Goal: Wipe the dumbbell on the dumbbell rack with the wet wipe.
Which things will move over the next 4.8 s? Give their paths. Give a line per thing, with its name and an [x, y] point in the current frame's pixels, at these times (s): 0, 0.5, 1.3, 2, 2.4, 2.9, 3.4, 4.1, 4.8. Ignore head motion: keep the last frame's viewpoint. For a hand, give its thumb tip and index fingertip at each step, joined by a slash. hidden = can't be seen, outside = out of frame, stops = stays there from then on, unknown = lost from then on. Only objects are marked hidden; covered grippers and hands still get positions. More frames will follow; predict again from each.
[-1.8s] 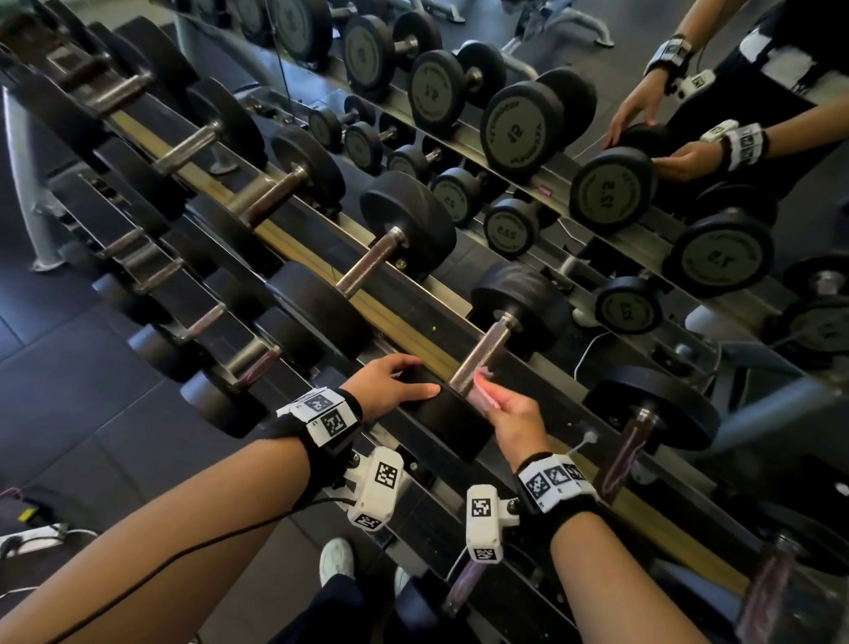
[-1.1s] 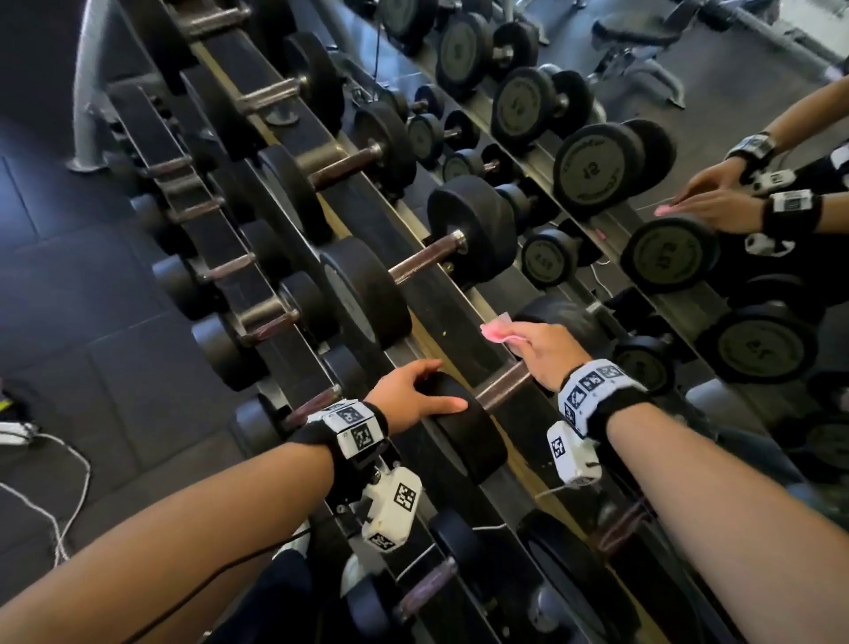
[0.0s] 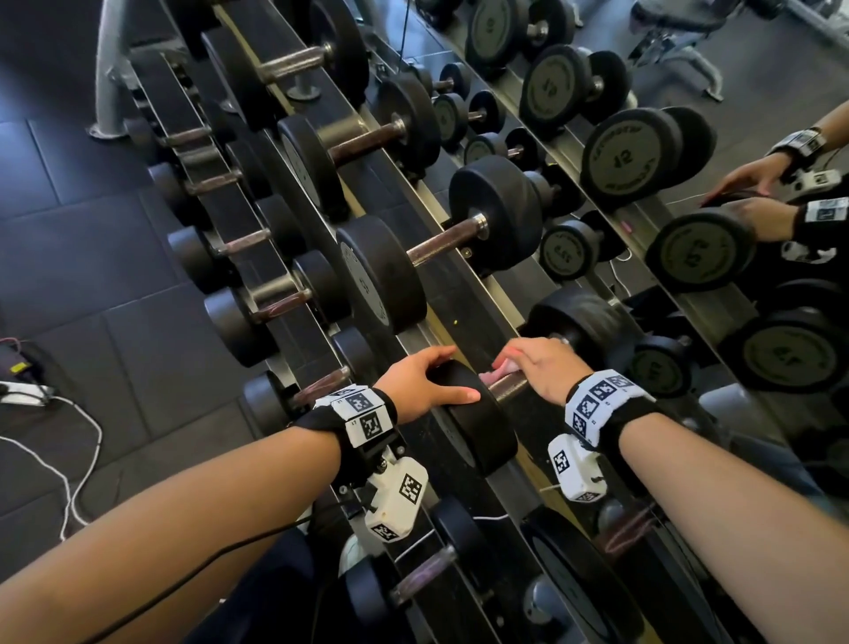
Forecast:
pink wet wipe: [499, 373] [509, 366] [526, 345] [524, 401] [566, 387] [532, 368] [553, 356] [545, 376] [623, 493]
left hand: [475, 397]/[454, 349] [475, 396]/[455, 352] [475, 395]/[453, 353] [475, 399]/[454, 349] [475, 396]/[458, 352] [476, 394]/[458, 354] [476, 395]/[464, 359] [476, 395]/[466, 359] [558, 440]/[572, 388]
right hand: [513, 363]/[500, 370] [527, 373]/[509, 366] [547, 343]/[533, 343] [544, 384]/[522, 380] [572, 372]/[570, 363] [526, 384]/[514, 381] [552, 367]/[534, 366] [542, 365]/[524, 365] [626, 477]/[625, 471]

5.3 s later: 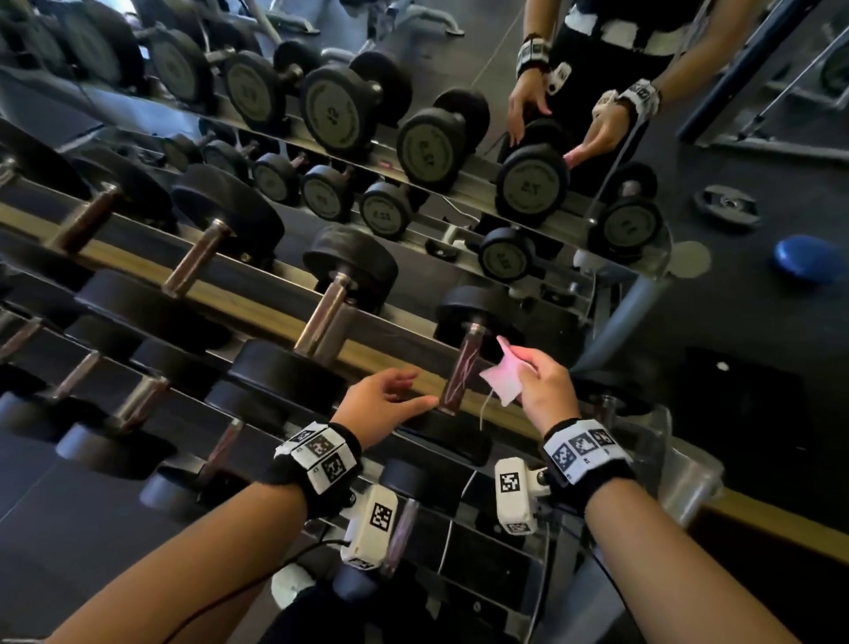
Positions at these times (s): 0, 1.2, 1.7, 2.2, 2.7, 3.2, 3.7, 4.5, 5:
pink wet wipe: [505, 373] [475, 372] [476, 375] [492, 383] [487, 413] [473, 317] [443, 379] [459, 340] [456, 348]
left hand: [435, 405]/[420, 376] [430, 408]/[415, 391] [428, 408]/[413, 392] [429, 408]/[412, 391] [430, 409]/[412, 393] [425, 407]/[403, 376] [428, 408]/[403, 378] [426, 409]/[406, 384] [424, 409]/[407, 386]
right hand: [519, 367]/[503, 352] [475, 387]/[458, 365] [472, 376]/[458, 365] [487, 364]/[477, 363] [464, 398]/[460, 406] [489, 310]/[457, 306] [460, 396]/[433, 390] [478, 361]/[453, 349] [476, 363]/[453, 351]

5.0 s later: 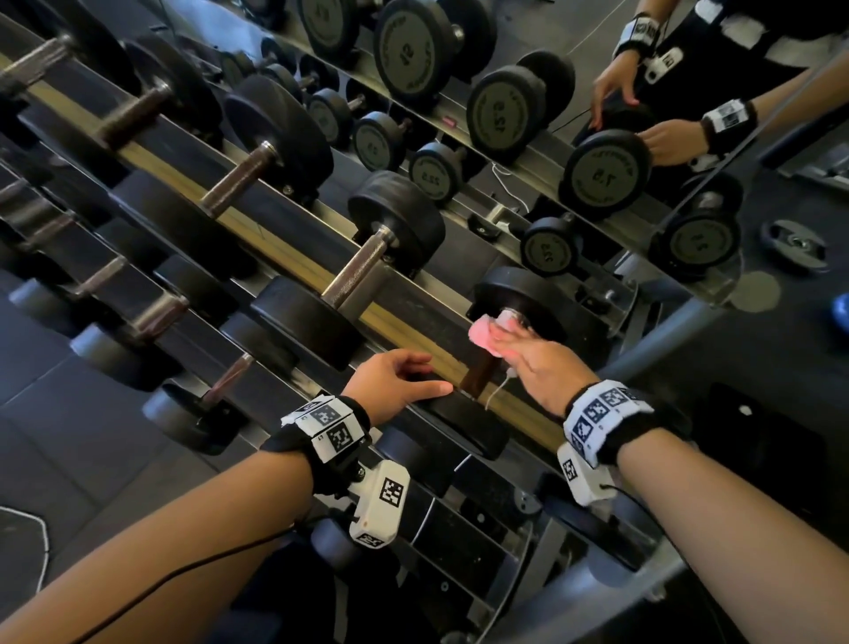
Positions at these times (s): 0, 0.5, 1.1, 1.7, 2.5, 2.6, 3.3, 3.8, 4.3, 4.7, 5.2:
pink wet wipe: [491, 332] [493, 333] [495, 335] [524, 408] [507, 367] [503, 372] [500, 380] [515, 349] [536, 357] [506, 356] [538, 367]
right hand: [510, 352]/[486, 334] [514, 360]/[488, 325] [516, 368]/[499, 335] [546, 387]/[518, 390] [516, 358]/[508, 340] [509, 367]/[498, 347] [503, 379]/[489, 362] [503, 355]/[493, 347] [546, 366]/[534, 342] [500, 371]/[481, 369] [549, 366]/[537, 347]

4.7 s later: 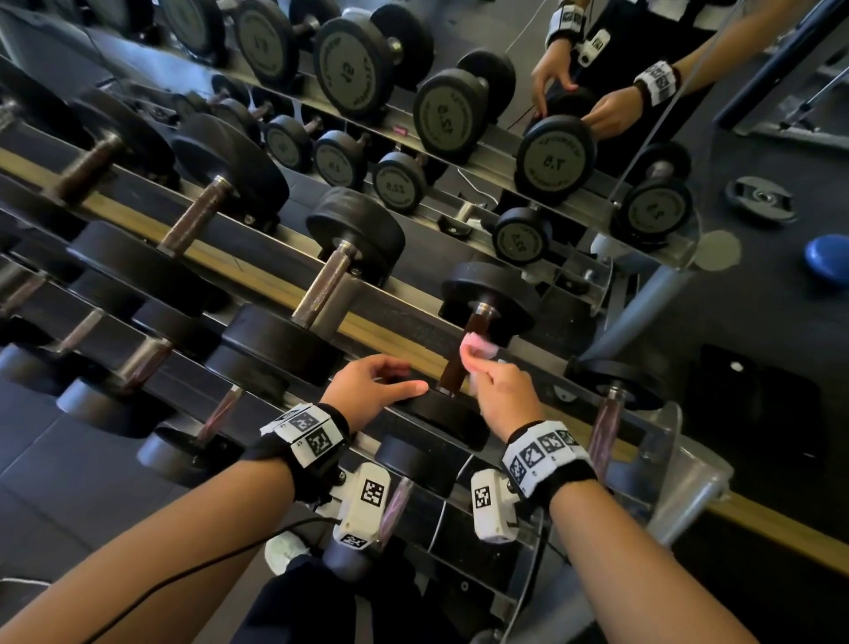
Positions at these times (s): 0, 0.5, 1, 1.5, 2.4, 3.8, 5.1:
pink wet wipe: [478, 348] [510, 354] [474, 362] [471, 367] [429, 323] [447, 357] [466, 303]
left hand: [426, 390]/[412, 370] [425, 389]/[413, 368] [426, 388]/[414, 365] [451, 387]/[452, 335] [441, 307]/[445, 305] [453, 364]/[440, 388] [458, 305]/[485, 302]
right hand: [473, 363]/[456, 365] [520, 351]/[505, 335] [470, 372]/[452, 367] [500, 354]/[498, 348] [468, 404]/[467, 385] [456, 419]/[459, 399] [459, 419]/[463, 399]

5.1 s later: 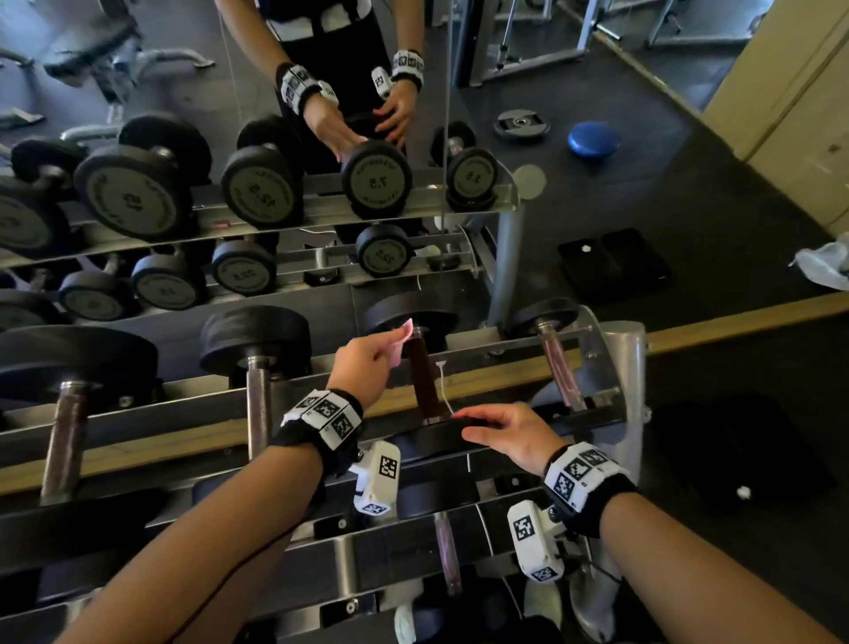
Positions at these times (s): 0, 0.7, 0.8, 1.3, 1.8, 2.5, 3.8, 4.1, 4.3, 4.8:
pink wet wipe: [401, 340] [436, 404] [433, 384] [431, 379] [453, 397] [530, 369] [556, 358] [556, 380] [564, 397] [565, 392]
left hand: [394, 345]/[417, 329] [422, 410]/[439, 415] [422, 389]/[447, 397] [436, 391]/[449, 391] [450, 384]/[458, 369] [531, 357]/[528, 346] [559, 353]/[573, 363] [562, 396]/[574, 390] [566, 393]/[578, 396] [573, 392]/[581, 398]
right hand: [460, 434]/[452, 416] [463, 435]/[457, 416] [465, 434]/[458, 414] [463, 434]/[460, 414] [524, 434]/[507, 401] [598, 421]/[594, 407] [611, 416]/[599, 400] [608, 416]/[598, 402] [598, 420]/[597, 404] [594, 419]/[599, 404]

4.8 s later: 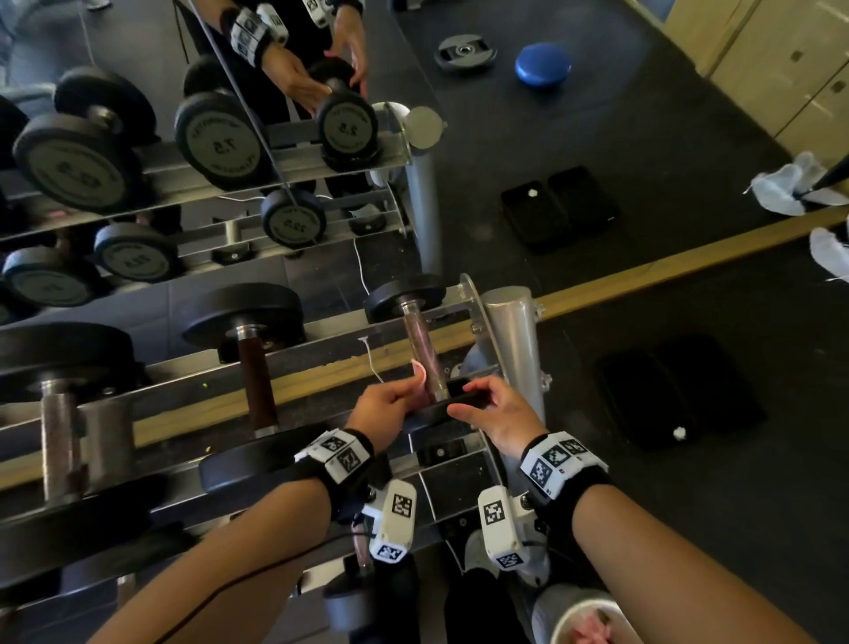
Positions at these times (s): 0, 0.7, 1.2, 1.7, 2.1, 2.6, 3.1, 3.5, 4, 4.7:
pink wet wipe: [419, 382] [411, 374] [406, 351] [400, 361] [412, 351] [390, 323] [422, 322] [436, 353] [437, 364] [442, 367]
left hand: [426, 382]/[438, 387] [410, 380]/[419, 351] [407, 348]/[417, 329] [404, 361]/[412, 338] [416, 349]/[429, 356] [382, 329]/[402, 302] [414, 343]/[435, 323] [423, 363]/[448, 361] [423, 368]/[457, 362] [440, 362]/[466, 371]

